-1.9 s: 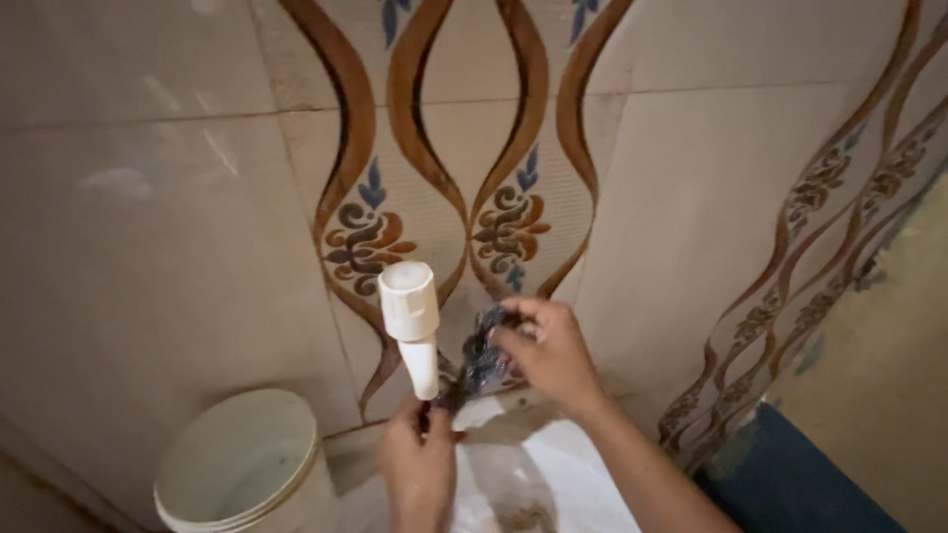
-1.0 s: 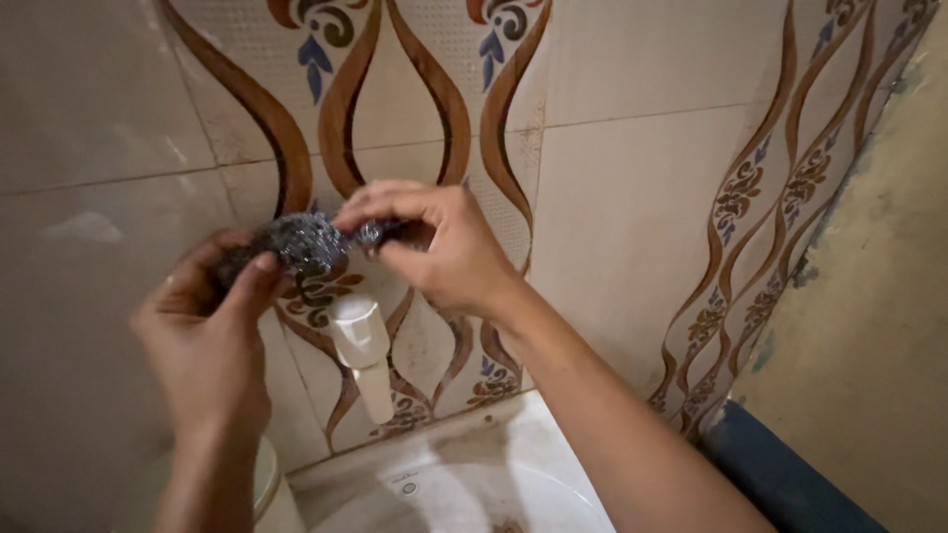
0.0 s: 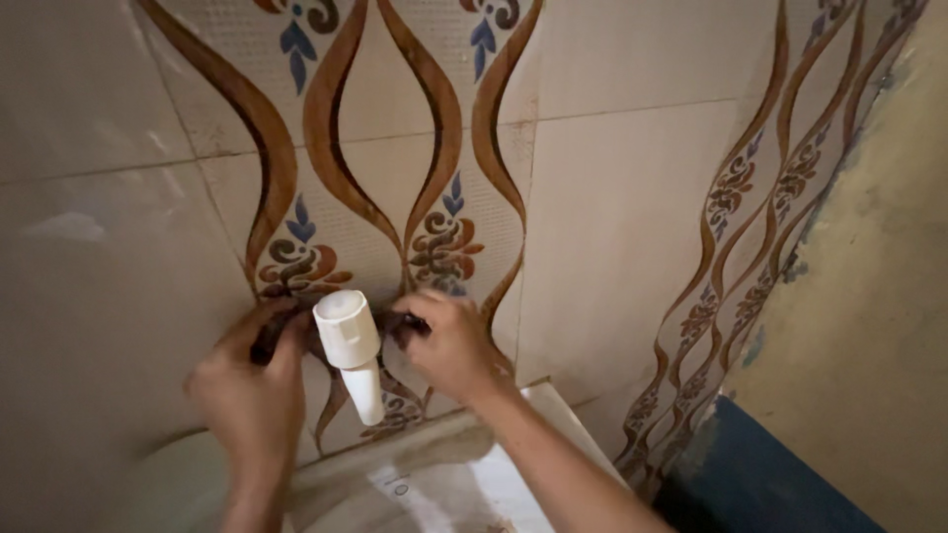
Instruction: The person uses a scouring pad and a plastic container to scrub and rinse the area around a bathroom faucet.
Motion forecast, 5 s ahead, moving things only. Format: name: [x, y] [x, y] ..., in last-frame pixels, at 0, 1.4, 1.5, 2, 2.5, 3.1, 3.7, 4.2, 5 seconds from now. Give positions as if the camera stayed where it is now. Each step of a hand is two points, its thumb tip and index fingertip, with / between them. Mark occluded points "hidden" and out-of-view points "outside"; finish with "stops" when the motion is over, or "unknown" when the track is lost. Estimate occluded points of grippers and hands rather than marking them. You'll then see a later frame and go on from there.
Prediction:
steel wool scouring pad: [382, 321] [330, 357] [330, 356] [408, 313] [388, 312] [390, 301] [398, 339] [377, 296] [398, 313]
left hand: [284, 319]/[273, 296] [333, 376]/[327, 364] [320, 370]/[312, 356] [341, 361]/[338, 344] [332, 385]/[325, 373] [332, 363]/[323, 347] [314, 327]/[302, 308] [332, 383]/[326, 372] [332, 363]/[326, 344]
right hand: [404, 327]/[391, 305] [410, 305]/[387, 292] [413, 310]/[388, 295] [439, 314]/[429, 300] [407, 308]/[384, 296] [414, 300]/[400, 283] [436, 360]/[421, 332] [390, 294]/[371, 283] [432, 309]/[423, 295]

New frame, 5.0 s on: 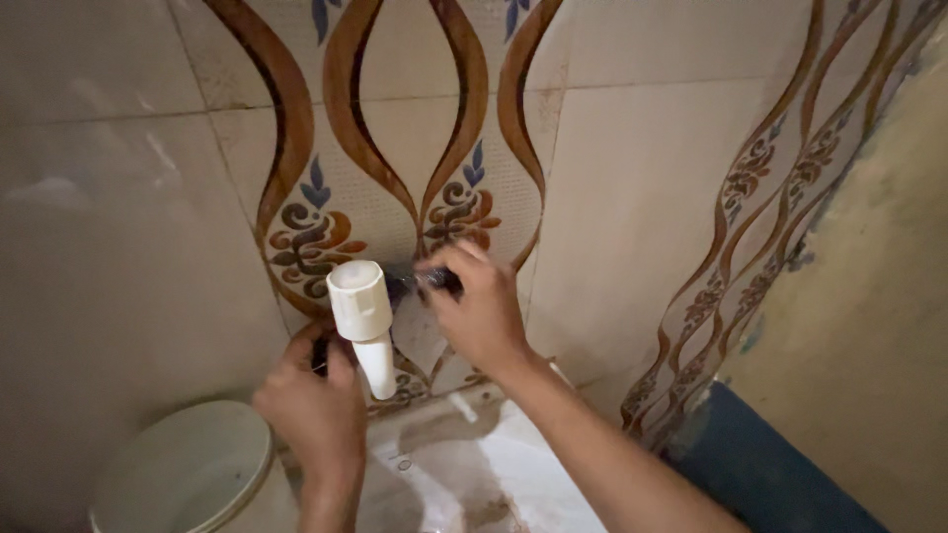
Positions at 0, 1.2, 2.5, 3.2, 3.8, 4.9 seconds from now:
steel wool scouring pad: [400, 283] [357, 247] [457, 279] [529, 282] [515, 291] [521, 322]
left hand: [332, 332]/[325, 313] [297, 290]/[295, 262] [456, 313]/[450, 294] [507, 300]/[515, 271] [490, 321]/[499, 289] [498, 339]/[507, 319]
right hand: [435, 279]/[427, 265] [413, 231]/[401, 217] [487, 280]/[466, 271] [536, 274]/[534, 272] [539, 293]/[528, 283] [543, 322]/[539, 315]

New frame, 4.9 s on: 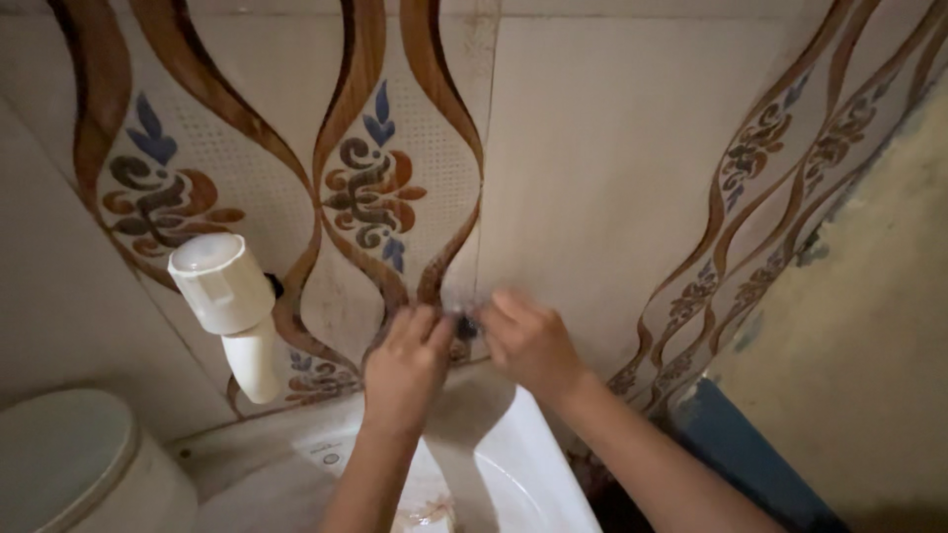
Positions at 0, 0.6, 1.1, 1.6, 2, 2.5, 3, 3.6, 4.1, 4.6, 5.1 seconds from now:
steel wool scouring pad: [464, 326] [517, 356] [484, 373] [456, 364] [510, 356] [515, 359] [533, 357] [566, 358] [560, 371] [567, 362] [578, 351]
left hand: [435, 345]/[448, 322] [501, 373]/[504, 362] [464, 396]/[469, 382] [439, 404]/[448, 386] [485, 385]/[492, 370] [494, 387]/[500, 361] [522, 361]/[521, 350] [549, 364]/[558, 350] [536, 375]/[535, 374] [551, 358]/[555, 350] [565, 365]/[566, 358]
right hand: [489, 328]/[484, 319] [540, 364]/[530, 345] [505, 373]/[492, 368] [487, 376]/[479, 371] [529, 358]/[528, 354] [540, 357]/[532, 352] [554, 348]/[547, 348] [576, 352]/[575, 353] [580, 369]/[580, 366] [582, 356]/[576, 357] [588, 357]/[588, 358]

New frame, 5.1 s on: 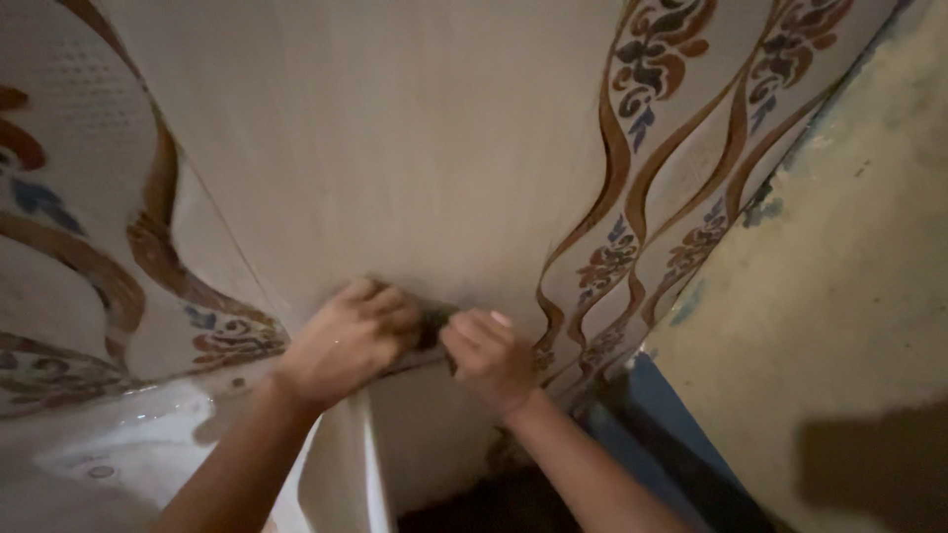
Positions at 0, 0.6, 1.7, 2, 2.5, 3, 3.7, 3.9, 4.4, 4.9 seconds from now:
steel wool scouring pad: [431, 326] [437, 327] [464, 314] [471, 358] [521, 261] [479, 184] [366, 197] [280, 112] [236, 282] [258, 291]
left hand: [403, 346]/[408, 336] [402, 350]/[406, 341] [423, 334]/[418, 331] [436, 363]/[429, 363] [480, 269]/[491, 263] [430, 190]/[445, 177] [303, 198]/[338, 177] [193, 105]/[244, 94] [185, 291]/[212, 260] [210, 318]/[224, 280]
right hand: [451, 333]/[449, 334] [456, 333]/[455, 333] [493, 325]/[487, 319] [482, 377]/[483, 357] [542, 271]/[533, 258] [503, 181]/[503, 175] [405, 183]/[385, 174] [353, 104]/[321, 81] [286, 274]/[270, 261] [300, 290]/[283, 272]

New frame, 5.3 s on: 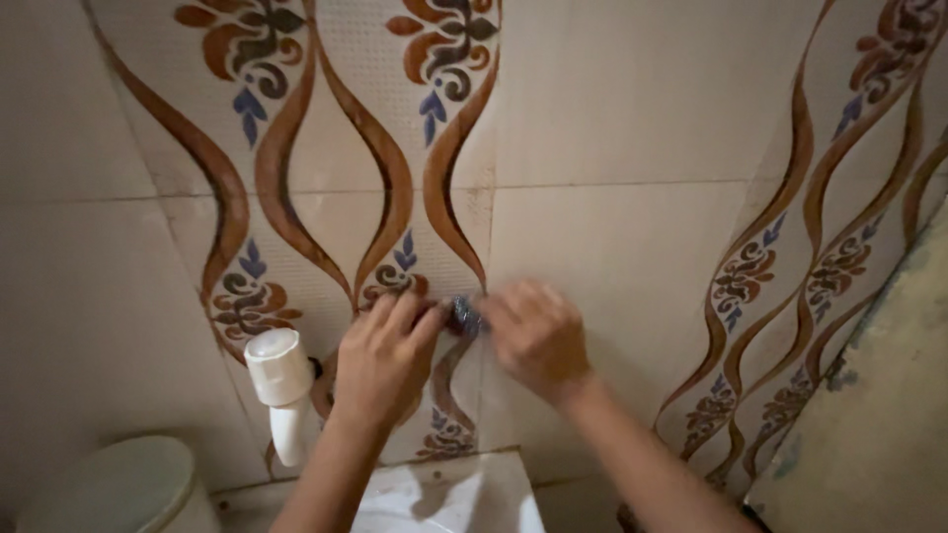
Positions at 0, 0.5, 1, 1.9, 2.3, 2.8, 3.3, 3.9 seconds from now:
steel wool scouring pad: [462, 317] [447, 254] [441, 285] [362, 250] [408, 291] [427, 358] [426, 349] [440, 350]
left hand: [436, 337]/[439, 311] [418, 281]/[423, 255] [405, 294]/[422, 268] [320, 212]/[323, 222] [385, 300]/[380, 306] [401, 355]/[410, 342] [405, 363]/[410, 340] [414, 338]/[419, 331]
right hand: [493, 320]/[478, 308] [492, 263]/[470, 247] [470, 284]/[462, 277] [391, 240]/[381, 226] [424, 309]/[416, 303] [427, 360]/[430, 357] [439, 351]/[433, 333] [446, 350]/[438, 330]

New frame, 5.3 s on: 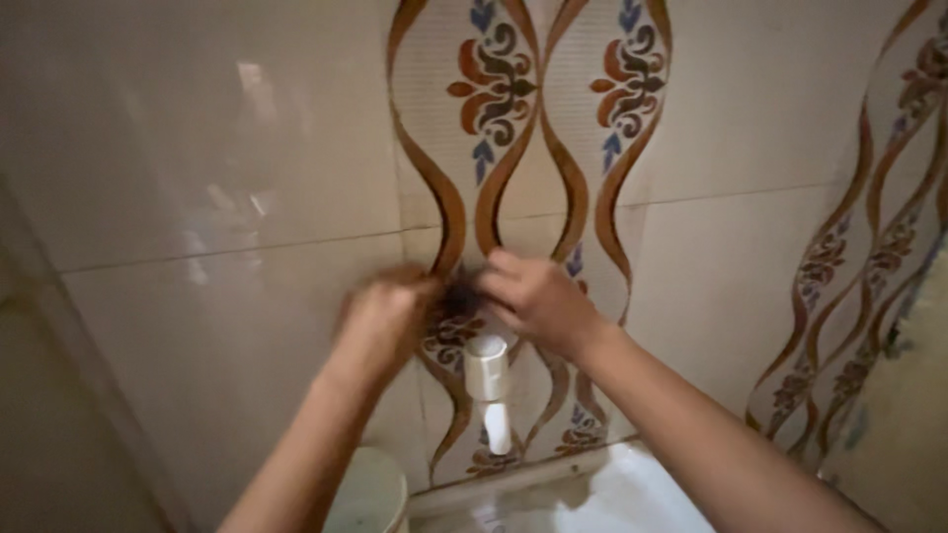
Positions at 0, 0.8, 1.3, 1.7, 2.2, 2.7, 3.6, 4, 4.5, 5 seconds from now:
steel wool scouring pad: [459, 298] [447, 295] [463, 322] [482, 369] [475, 345] [468, 344] [569, 322] [567, 469] [586, 447] [511, 457]
left hand: [421, 295]/[440, 274] [412, 311]/[424, 298] [427, 338]/[437, 314] [446, 388]/[454, 356] [452, 377]/[452, 333] [448, 375]/[447, 334] [535, 333]/[536, 329] [535, 476]/[540, 474] [569, 458]/[569, 463] [504, 492]/[503, 491]
right hand: [486, 291]/[480, 274] [483, 287]/[472, 282] [478, 330]/[463, 305] [509, 378]/[481, 348] [481, 360]/[474, 335] [478, 354]/[469, 334] [583, 314]/[573, 301] [592, 466]/[584, 453] [613, 456]/[607, 457] [536, 473]/[535, 470]

